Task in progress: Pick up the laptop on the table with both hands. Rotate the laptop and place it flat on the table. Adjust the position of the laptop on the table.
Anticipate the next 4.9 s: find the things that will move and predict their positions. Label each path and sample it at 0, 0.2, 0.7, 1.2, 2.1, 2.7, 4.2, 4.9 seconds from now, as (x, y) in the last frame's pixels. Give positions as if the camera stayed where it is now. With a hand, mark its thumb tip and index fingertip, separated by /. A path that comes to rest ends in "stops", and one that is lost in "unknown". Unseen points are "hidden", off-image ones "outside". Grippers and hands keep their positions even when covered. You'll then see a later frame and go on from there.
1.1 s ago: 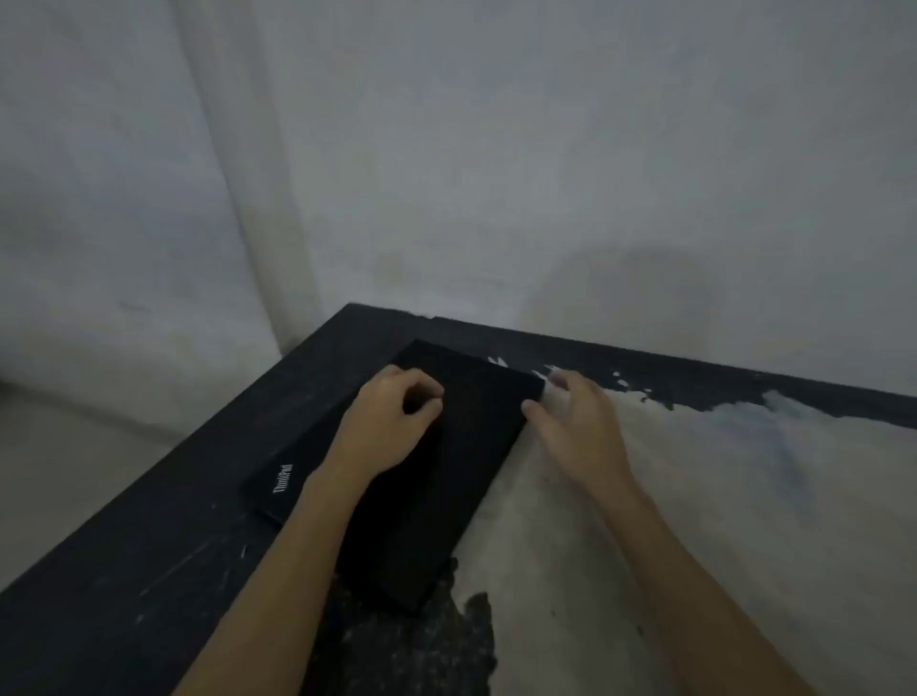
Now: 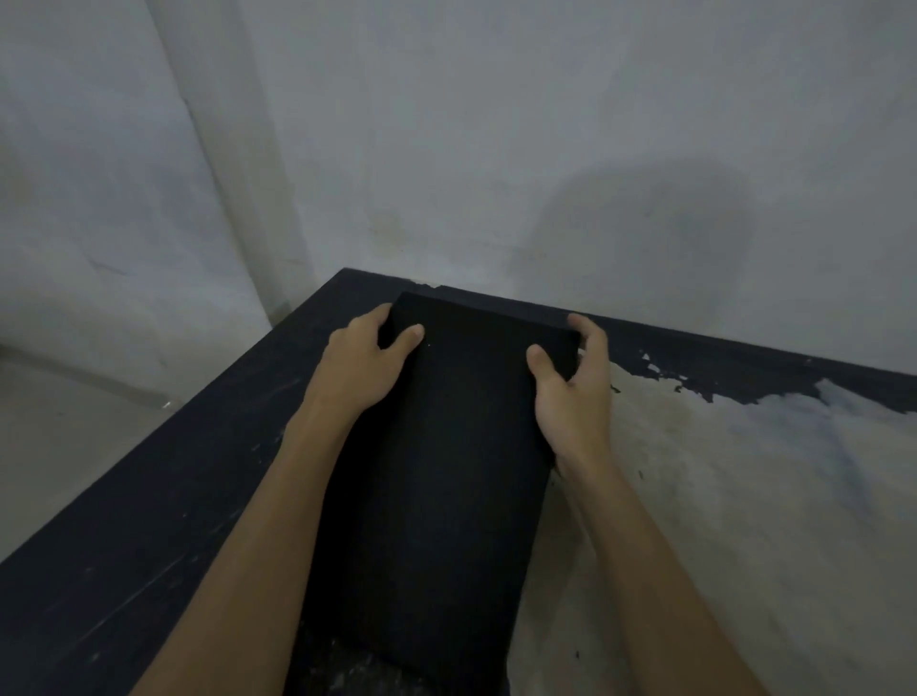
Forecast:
black ThinkPad laptop: (437, 474) (469, 484) (582, 533) (658, 562) (604, 558) (591, 516) (719, 382) (882, 450)
left hand: (420, 323)/(389, 298) (433, 327)/(399, 302) (504, 332)/(498, 320) (664, 339)/(615, 373) (685, 345)/(588, 389) (546, 234)/(487, 318) (542, 293)/(540, 252) (707, 390)/(675, 291)
right hand: (536, 346)/(566, 312) (568, 337)/(578, 312) (660, 347)/(650, 330) (736, 370)/(723, 342) (671, 363)/(666, 320) (676, 356)/(643, 367) outside outside

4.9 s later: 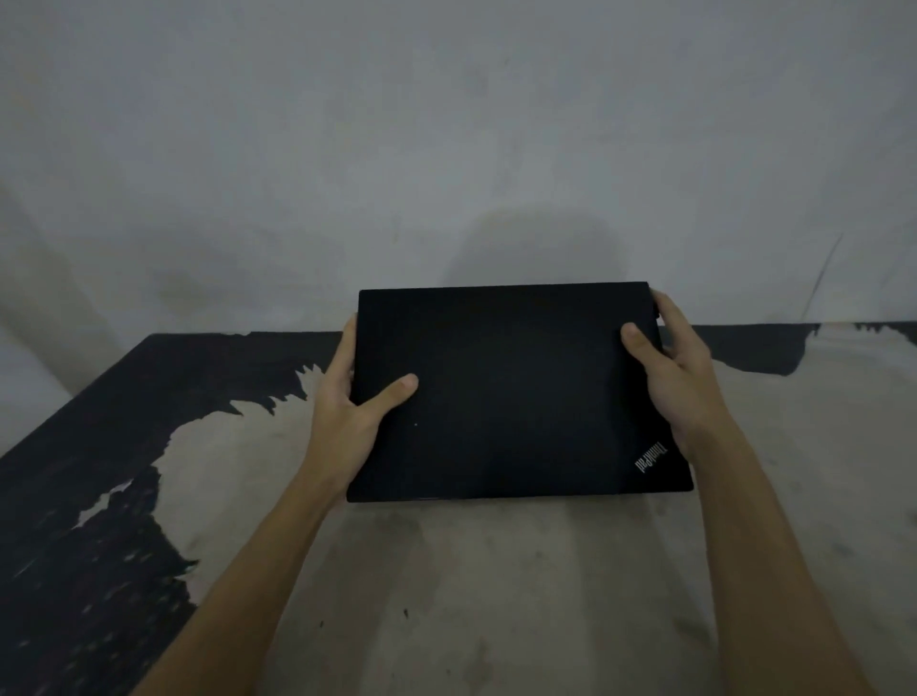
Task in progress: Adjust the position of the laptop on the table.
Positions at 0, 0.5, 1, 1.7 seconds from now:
black ThinkPad laptop: (513, 387) (520, 400) (522, 415) (516, 425)
left hand: (412, 374)/(369, 303) (430, 384)/(394, 332) (424, 390)/(411, 357) (418, 404)/(404, 386)
right hand: (626, 325)/(634, 286) (615, 342)/(629, 312) (599, 366)/(621, 340) (585, 388)/(612, 364)

